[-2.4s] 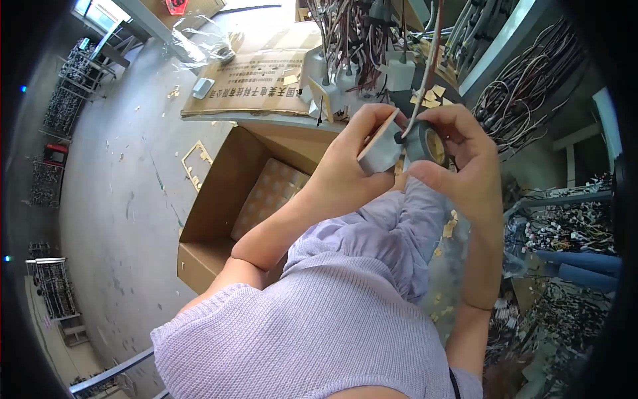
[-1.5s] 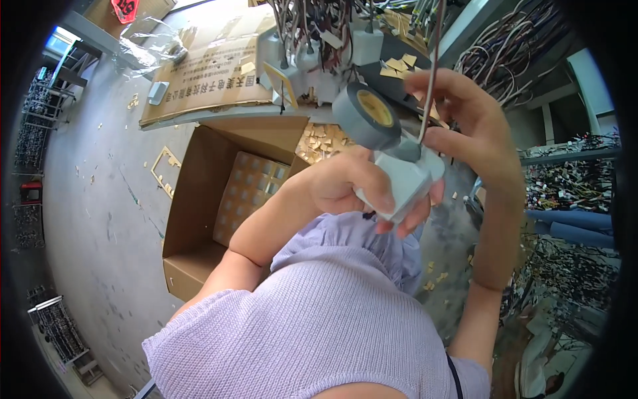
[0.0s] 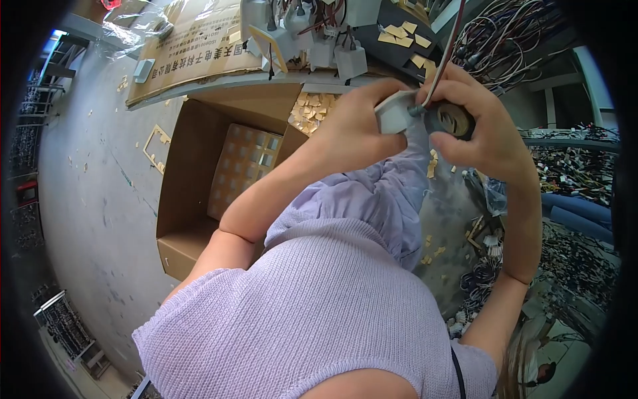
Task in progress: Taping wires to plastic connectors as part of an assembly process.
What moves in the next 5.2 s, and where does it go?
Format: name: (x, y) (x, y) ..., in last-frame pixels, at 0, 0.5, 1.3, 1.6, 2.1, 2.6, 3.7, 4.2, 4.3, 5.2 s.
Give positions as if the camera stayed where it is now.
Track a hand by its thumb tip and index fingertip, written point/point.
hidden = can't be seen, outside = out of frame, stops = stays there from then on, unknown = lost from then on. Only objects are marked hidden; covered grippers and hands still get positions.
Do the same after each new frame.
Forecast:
gray tape roll: (451, 121) (431, 107) (417, 104) (434, 107) (389, 91) (385, 97) hidden hidden hidden hidden
white plastic connector with wire: (397, 113) (409, 174) (390, 153) (381, 98) (361, 92) (395, 155) (277, 247) (228, 94) (198, 118) hidden
left hand: (404, 147)/(414, 113) (380, 168)/(440, 205) (406, 100)/(428, 162) (405, 119)/(400, 98) (383, 109)/(373, 80) (410, 153)/(424, 162) (273, 268)/(314, 245) (168, 70)/(134, 60) (148, 66)/(123, 53) (299, 4)/outside
right hand: (436, 135)/(428, 105) (457, 160)/(410, 66) (429, 139)/(404, 80) (437, 107)/(420, 96) (415, 82)/(431, 91) (362, 95)/(364, 65) (420, 257)/(416, 263) (295, 103)/(298, 115) (299, 105)/(298, 117) (256, 134)/(254, 95)

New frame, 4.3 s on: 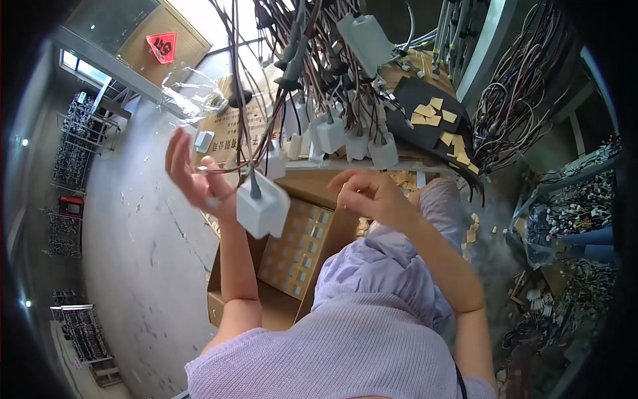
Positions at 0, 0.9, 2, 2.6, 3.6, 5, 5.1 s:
gray tape roll: hidden hidden (471, 214) (483, 218) (467, 247) (464, 231) (464, 237)
white plastic connector with wire: hidden hidden (392, 233) (394, 243) (435, 235) (426, 243) (426, 238)
left hand: (216, 157)/(193, 142) (336, 115)/(339, 106) (406, 249)/(421, 213) (394, 227)/(425, 219) (437, 256)/(451, 219) (429, 259)/(444, 250) (432, 256)/(442, 239)
right hand: (344, 196)/(343, 206) (308, 215)/(306, 181) (483, 186)/(465, 194) (488, 221)/(480, 200) (452, 272)/(456, 229) (461, 249)/(448, 230) (458, 254)/(451, 229)

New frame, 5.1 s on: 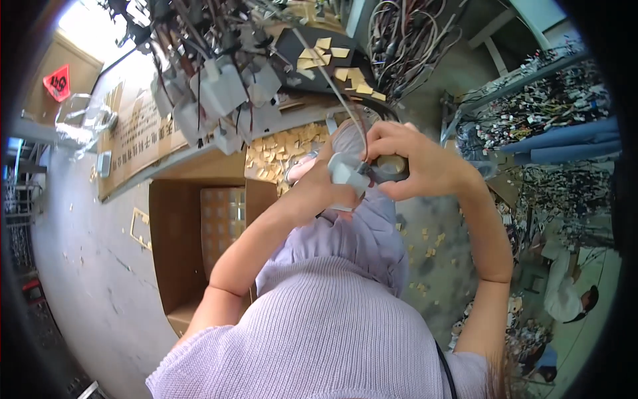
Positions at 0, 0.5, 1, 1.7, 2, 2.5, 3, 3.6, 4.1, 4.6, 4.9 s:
gray tape roll: (390, 167) (375, 133) (400, 136) (372, 137) (346, 125) hidden hidden (304, 143) hidden hidden hidden
white plastic connector with wire: (347, 180) (369, 180) (352, 151) (342, 156) (349, 164) (352, 142) (320, 183) (290, 168) (278, 184) hidden hidden
left hand: (359, 198)/(366, 177) (368, 180)/(398, 182) (359, 168)/(374, 153) (358, 159)/(359, 156) (360, 148)/(365, 151) (354, 157)/(346, 130) (317, 156)/(338, 153) (290, 146)/(292, 129) (284, 146)/(294, 153) (260, 219)/(254, 202) (225, 223)/(234, 211)
right hand: (389, 187)/(371, 163) (429, 142)/(398, 101) (386, 151)/(379, 136) (376, 150)/(370, 140) (360, 140)/(365, 103) (367, 151)/(366, 134) (298, 145)/(302, 144) (305, 169)/(316, 148) (288, 159)/(294, 152) (271, 254)/(287, 241) (316, 315)/(318, 305)

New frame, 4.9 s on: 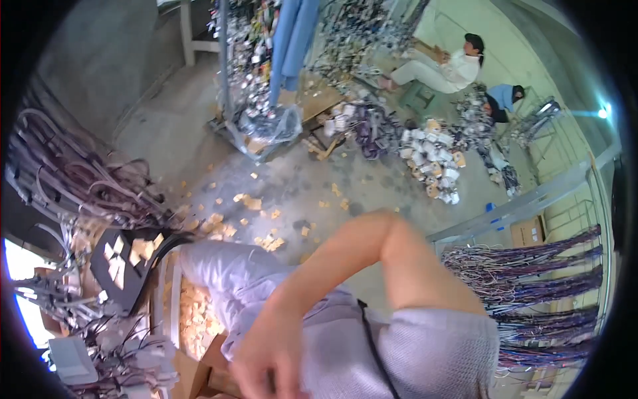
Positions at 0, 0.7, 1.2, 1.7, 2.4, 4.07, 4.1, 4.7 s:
gray tape roll: hidden (248, 278) (204, 291) (193, 304) (173, 330) (117, 342) stops
white plastic connector with wire: hidden hidden hidden hidden (153, 355) (158, 354) (160, 360) (167, 372)
left hand: outside/(212, 395) (159, 383)/(148, 376) (129, 378)/(109, 370) (114, 385)/(103, 385) (167, 366)/(147, 331) (156, 367)/(147, 316) (159, 374)/(154, 325) (165, 384)/(177, 347)
right hand: outside/(291, 395) (228, 264)/(245, 282) (181, 278)/(195, 298) (142, 380)/(131, 377) (151, 327)/(164, 341) (120, 338)/(90, 313) (124, 340)/(91, 325) (132, 319)/(137, 346)

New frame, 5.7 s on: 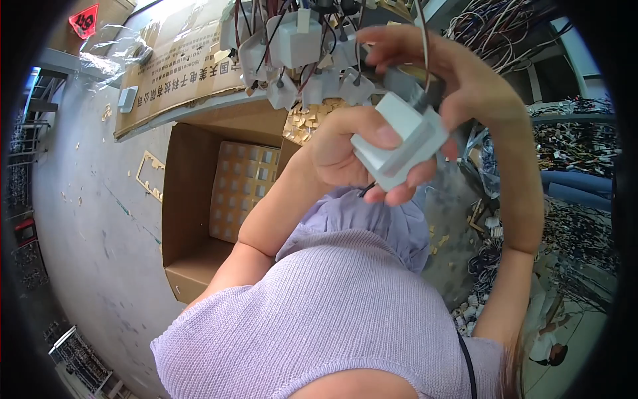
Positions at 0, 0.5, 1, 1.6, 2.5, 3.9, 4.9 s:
gray tape roll: (411, 85) (347, 56) (426, 80) (417, 90) (401, 108) hidden (381, 108)
white plastic connector with wire: (400, 140) (363, 87) (377, 108) (370, 121) (334, 89) hidden hidden
left hand: (391, 129)/(451, 152) (389, 106)/(389, 92) (393, 97)/(410, 108) (387, 95)/(401, 94) (340, 121)/(347, 108) (318, 82)/(339, 51) (335, 111)/(318, 97)
right hand: (447, 107)/(388, 42) (440, 60)/(403, 58) (423, 102)/(410, 78) (383, 79)/(378, 63) (381, 107)/(388, 96) (295, 39)/(285, 33) (356, 102)/(352, 93)

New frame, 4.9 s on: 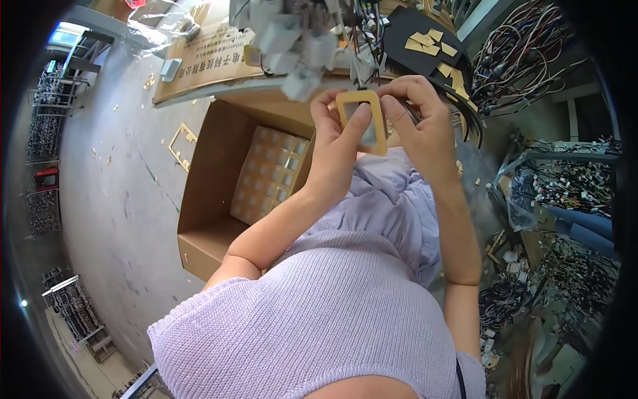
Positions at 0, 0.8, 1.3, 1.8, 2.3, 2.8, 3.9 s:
gray tape roll: (410, 110) (425, 128) (419, 143) (374, 118) (379, 128) (423, 138) hidden
white plastic connector with wire: (361, 122) (385, 130) (384, 131) (393, 184) (375, 201) (382, 163) (374, 160)
left hand: (363, 105)/(351, 92) (392, 154)/(395, 106) (396, 155)/(398, 106) (373, 182)/(432, 219) (351, 185)/(404, 255) (391, 177)/(412, 163) (382, 172)/(405, 178)
right hand: (386, 100)/(384, 91) (414, 149)/(421, 108) (415, 174)/(402, 118) (414, 145)/(388, 89) (410, 158)/(390, 148) (427, 155)/(406, 139) (415, 153)/(404, 133)

